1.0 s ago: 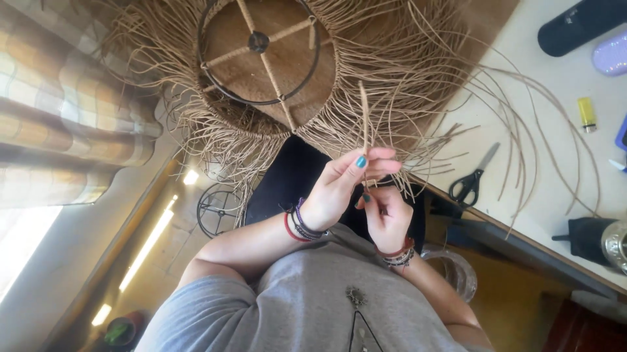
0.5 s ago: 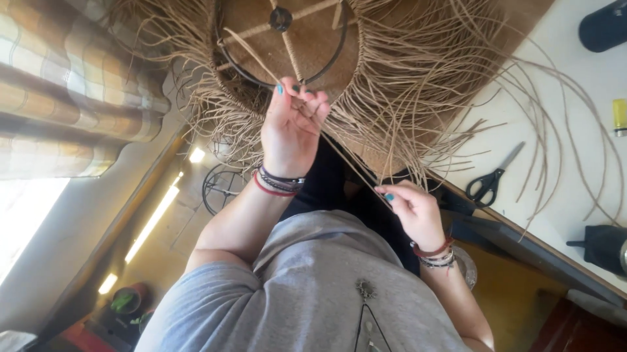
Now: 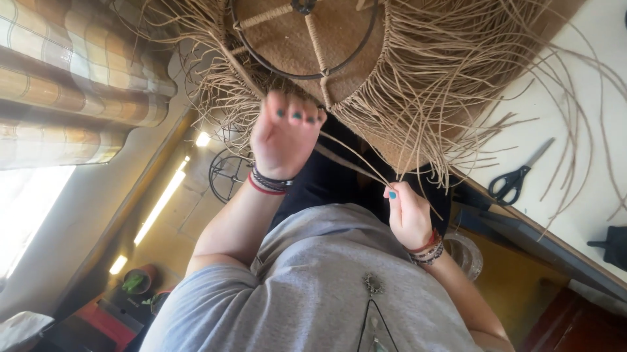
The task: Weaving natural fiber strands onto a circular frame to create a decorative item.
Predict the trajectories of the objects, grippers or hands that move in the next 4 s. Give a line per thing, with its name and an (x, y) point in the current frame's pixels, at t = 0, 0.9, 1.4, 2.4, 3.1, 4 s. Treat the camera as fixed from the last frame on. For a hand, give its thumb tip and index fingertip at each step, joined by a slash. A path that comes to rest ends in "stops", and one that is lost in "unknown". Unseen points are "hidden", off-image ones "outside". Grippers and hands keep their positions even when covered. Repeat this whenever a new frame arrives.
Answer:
tan fiber strand: (348, 154) (307, 183) (338, 152) (345, 151) (344, 144) (329, 171)
left hand: (263, 105)/(278, 119) (328, 132)/(319, 115) (339, 159)/(336, 158) (320, 139)/(341, 137) (257, 46)/(269, 69) (322, 150)/(332, 171)
right hand: (394, 191)/(385, 195) (321, 113)/(314, 103) (346, 158)/(336, 146) (341, 132)/(339, 133) (347, 142)/(350, 148) (335, 183)/(324, 177)

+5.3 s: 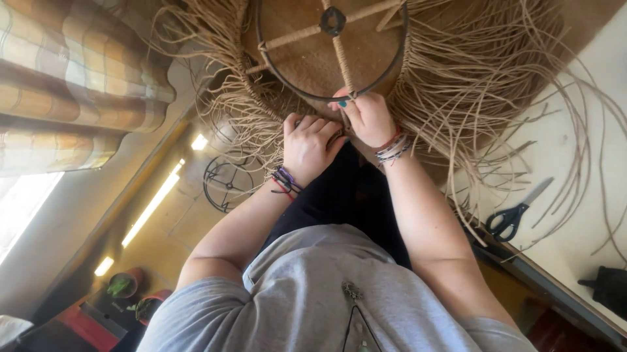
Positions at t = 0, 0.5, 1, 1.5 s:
tan fiber strand: (346, 125) (352, 124) (345, 128) (437, 203)
left hand: (344, 138)/(338, 130) (346, 136)/(341, 129) (326, 134)/(329, 123) (410, 190)/(417, 184)
right hand: (341, 97)/(333, 103) (344, 102)/(343, 100) (337, 108)/(339, 103) (475, 214)/(465, 203)

